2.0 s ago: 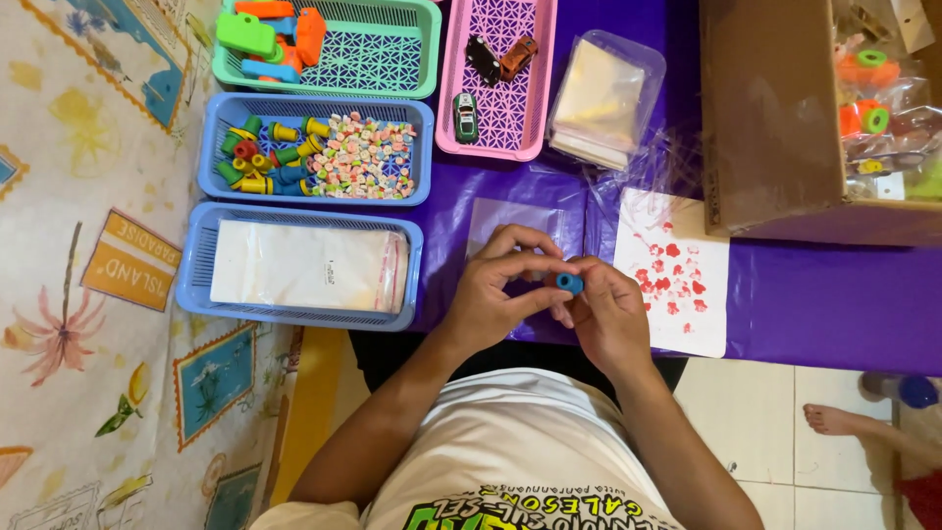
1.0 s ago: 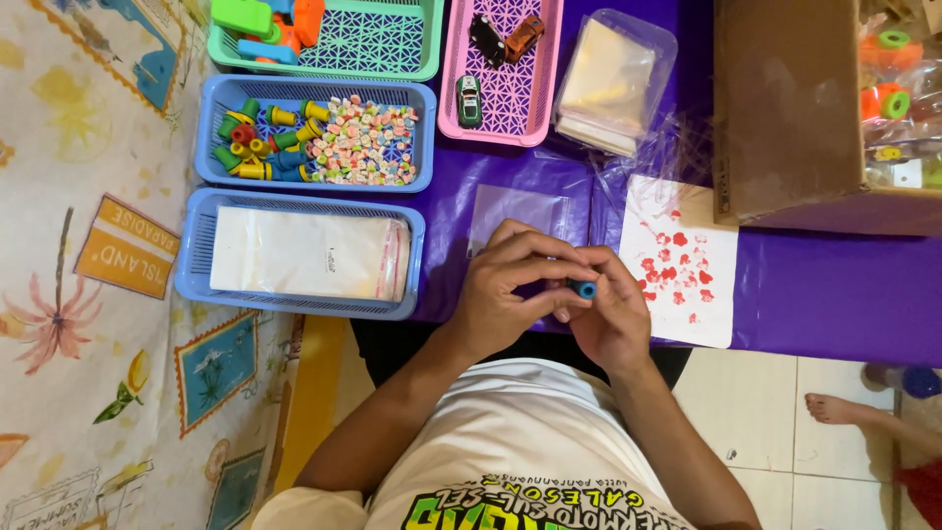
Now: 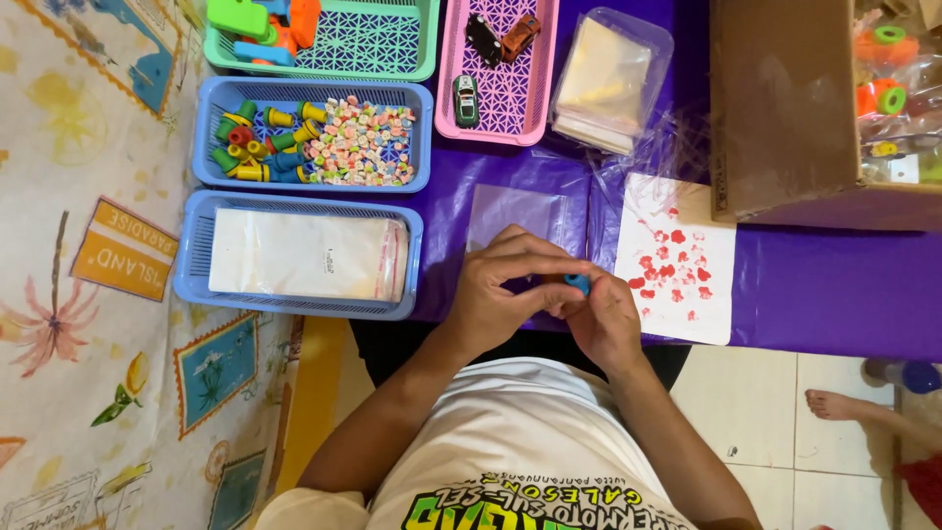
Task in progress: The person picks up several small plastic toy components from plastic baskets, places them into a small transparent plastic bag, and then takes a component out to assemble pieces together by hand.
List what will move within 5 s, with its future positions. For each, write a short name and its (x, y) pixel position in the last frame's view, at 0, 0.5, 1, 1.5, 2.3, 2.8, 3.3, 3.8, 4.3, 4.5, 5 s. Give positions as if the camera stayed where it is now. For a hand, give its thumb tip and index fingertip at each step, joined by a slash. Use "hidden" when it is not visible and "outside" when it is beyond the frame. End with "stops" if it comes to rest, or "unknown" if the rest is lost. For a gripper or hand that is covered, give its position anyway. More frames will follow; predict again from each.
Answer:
blue toy stamp: (577, 283) (571, 268) (573, 269) (581, 279) (573, 264) (580, 270) (574, 262) (566, 267) (571, 268) (576, 269) (583, 281)
red stamp cap: hidden (575, 281) (578, 287) (577, 277) (575, 262) (579, 269) (584, 275) (572, 283) hidden hidden hidden
left hand: (586, 291)/(586, 261) (564, 260)/(567, 249) (572, 263)/(573, 246) (585, 288)/(595, 253) (577, 272)/(577, 234) (578, 271)/(587, 254) (573, 272)/(575, 237) (568, 263)/(574, 241) (572, 264)/(585, 240) (578, 273)/(583, 223) (588, 302)/(592, 231)
right hand: (607, 278)/(560, 280) (573, 290)/(596, 261) (571, 290)/(587, 260) (587, 280)/(591, 263) (580, 276)/(587, 275) (589, 271)/(591, 256) (592, 277)/(583, 258) (559, 284)/(588, 262) (558, 278)/(586, 273) (562, 275)/(589, 278) (577, 274)/(590, 292)

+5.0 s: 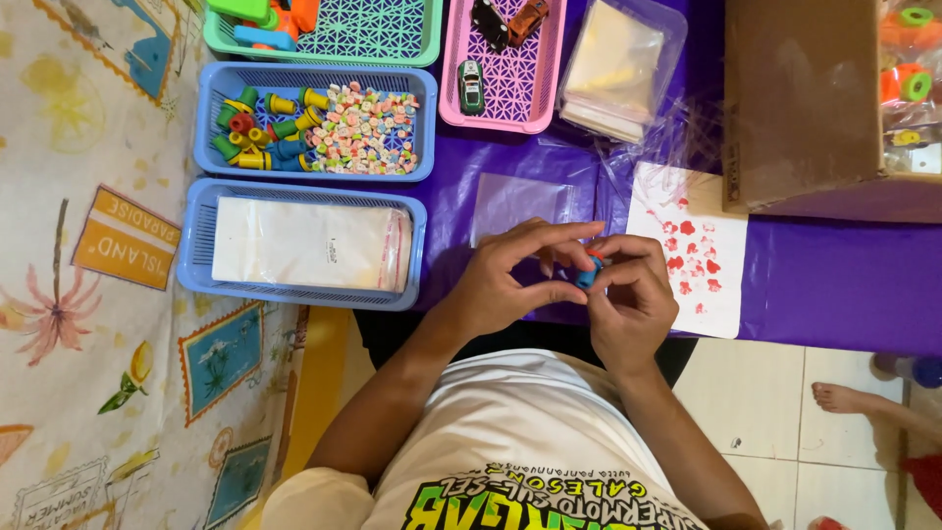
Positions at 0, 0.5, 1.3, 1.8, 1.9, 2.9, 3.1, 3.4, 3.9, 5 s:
blue toy stamp: (587, 275) (583, 269) (570, 262) (573, 262) (565, 257) (604, 265) (632, 275) (676, 265) (680, 228) (688, 218)
left hand: (592, 297)/(596, 224) (587, 288)/(589, 241) (563, 262)/(573, 248) (570, 265)/(574, 246) (562, 262)/(563, 238) (601, 277)/(601, 236) (633, 277)/(648, 237) (651, 276)/(665, 237) (641, 256)/(649, 208) (630, 260)/(639, 199)
right hand: (581, 267)/(594, 286) (606, 259)/(612, 270) (568, 270)/(589, 247) (590, 271)/(604, 252) (604, 267)/(615, 248) (603, 288)/(610, 254) (631, 284)/(628, 265) (672, 275)/(677, 255) (674, 236)/(692, 211) (688, 223)/(689, 205)

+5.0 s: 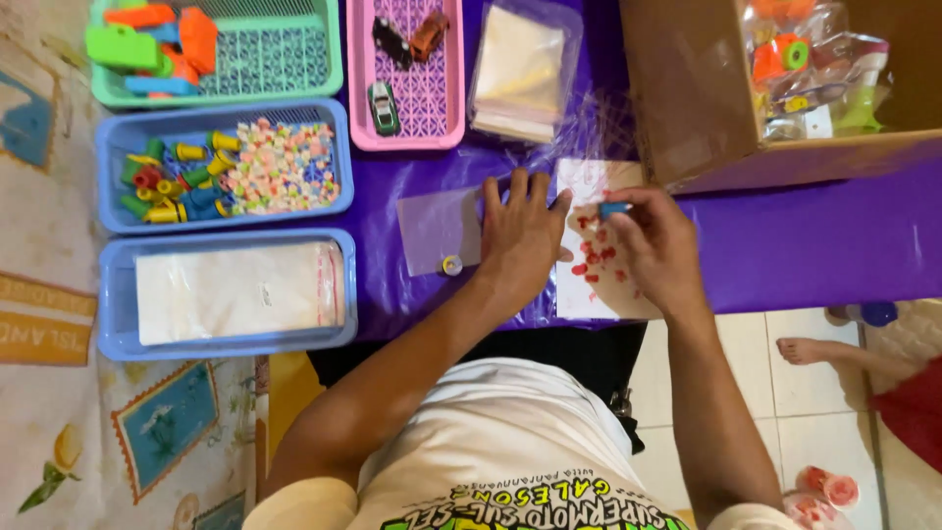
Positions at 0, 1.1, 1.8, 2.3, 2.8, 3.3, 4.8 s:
blue toy stamp: (611, 211) (584, 239) (555, 252) (546, 257) (538, 260) (528, 261) (456, 216)
red stamp cap: hidden (504, 277) (513, 254) (515, 260) (516, 261) (514, 260) hidden
blue toy stamp: (452, 266) hidden hidden hidden hidden hidden (474, 280)
yellow stamp cap: (452, 265) hidden hidden hidden hidden hidden (466, 281)
left hand: (566, 257)/(564, 197) (509, 288)/(511, 262) (510, 270)/(512, 242) (522, 273)/(516, 229) (517, 270)/(513, 242) (514, 268)/(514, 245) (488, 297)/(470, 264)
right hand: (612, 215)/(609, 198) (595, 248)/(580, 242) (569, 261)/(554, 247) (558, 265)/(549, 244) (535, 268)/(538, 246) (530, 270)/(532, 246) (483, 288)/(486, 261)

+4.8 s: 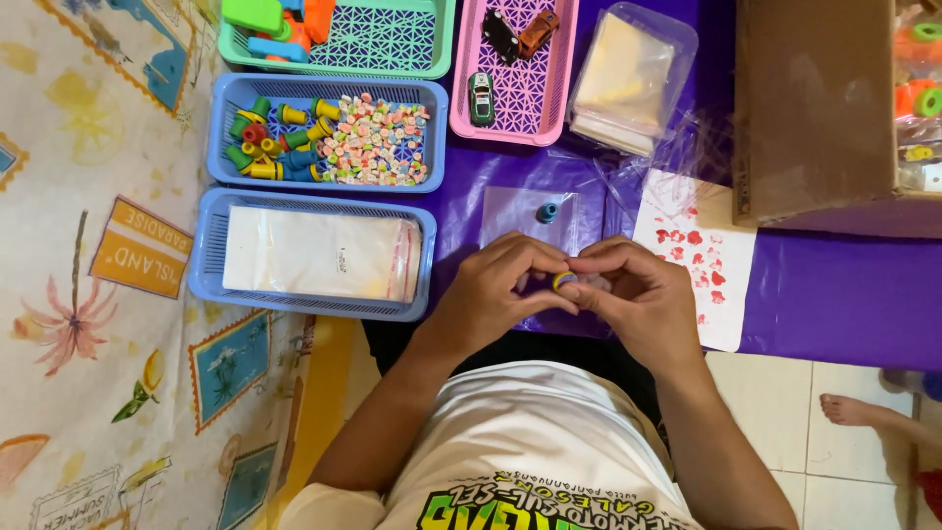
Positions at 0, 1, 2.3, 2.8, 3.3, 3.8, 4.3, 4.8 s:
yellow stamp cap: (564, 281) (574, 294) (572, 292) (591, 301) (582, 293) (596, 286) stops
left hand: (579, 300)/(567, 265) (565, 294)/(554, 276) (568, 284)/(567, 252) (579, 299)/(584, 272) (575, 298)/(573, 272) (577, 294)/(575, 267) (583, 294)/(580, 260) (584, 288)/(580, 263)
right hand: (568, 290)/(575, 265) (576, 300)/(581, 279) (570, 296)/(575, 275) (588, 304)/(593, 280) (576, 297)/(587, 280) (581, 289)/(597, 270) (589, 280)/(598, 272) (592, 280)/(604, 270)

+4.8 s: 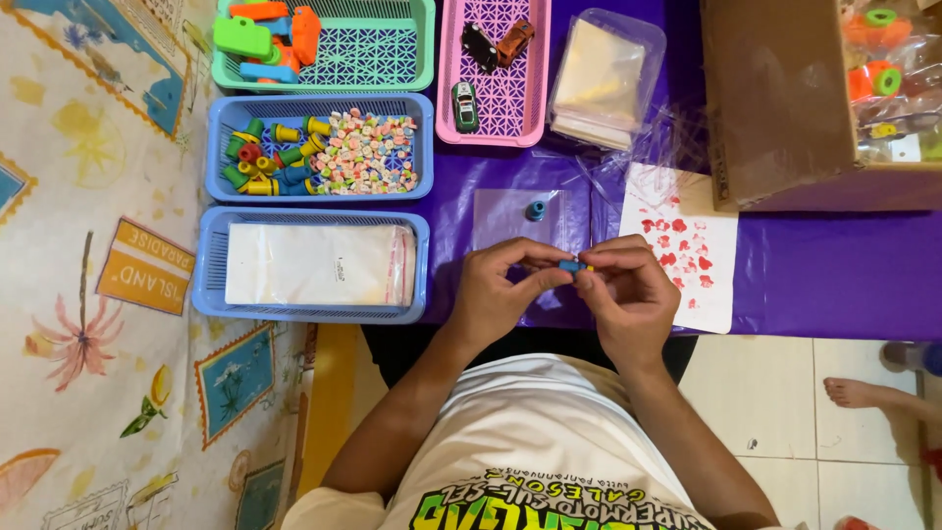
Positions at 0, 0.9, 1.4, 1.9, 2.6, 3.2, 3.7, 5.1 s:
right hand: (581, 268)/(592, 258) (587, 253)/(589, 254) (582, 254)/(587, 249) (599, 256)/(577, 245) (573, 277)/(566, 251) (569, 273)/(559, 252) (578, 275)/(557, 267) (567, 273)/(572, 255)

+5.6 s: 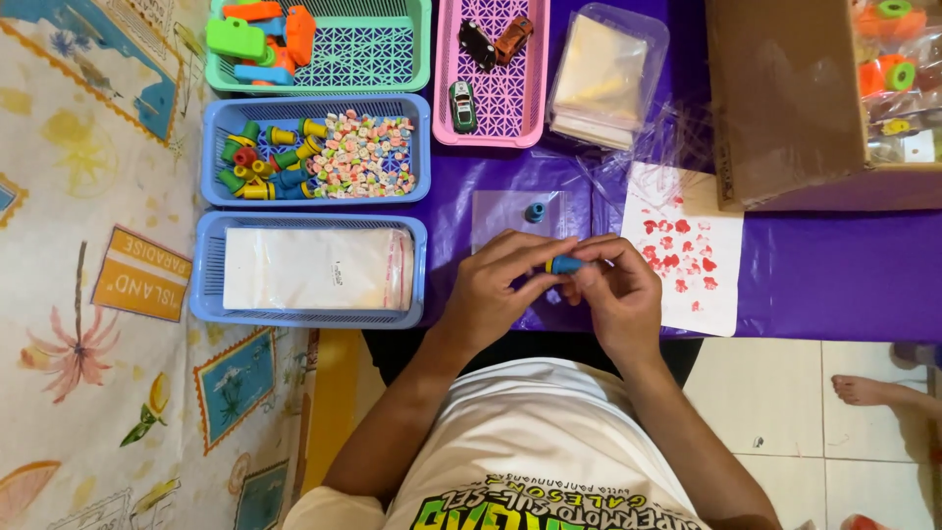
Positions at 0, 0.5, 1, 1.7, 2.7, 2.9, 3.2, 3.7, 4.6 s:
blue toy stamp: (567, 265) (575, 260) (556, 258) (556, 274) (536, 262) (535, 263) (534, 259) (543, 260) (703, 239)
yellow stamp cap: (549, 265) (556, 262) (573, 259) (571, 274) (563, 269) (547, 283) (544, 283) hidden hidden
left hand: (565, 272)/(574, 233) (573, 275)/(571, 243) (563, 271)/(551, 244) (569, 275)/(564, 256) (529, 260)/(537, 244) (525, 261)/(537, 245) (521, 258)/(533, 240) (536, 259)/(546, 236) (625, 290)/(639, 251)
right hand: (580, 264)/(577, 256) (580, 264)/(592, 239) (569, 272)/(583, 242) (569, 282)/(573, 258) (564, 282)/(574, 257) (541, 294)/(547, 274) (544, 290)/(546, 274) (558, 272)/(556, 261) (704, 248)/(712, 229)

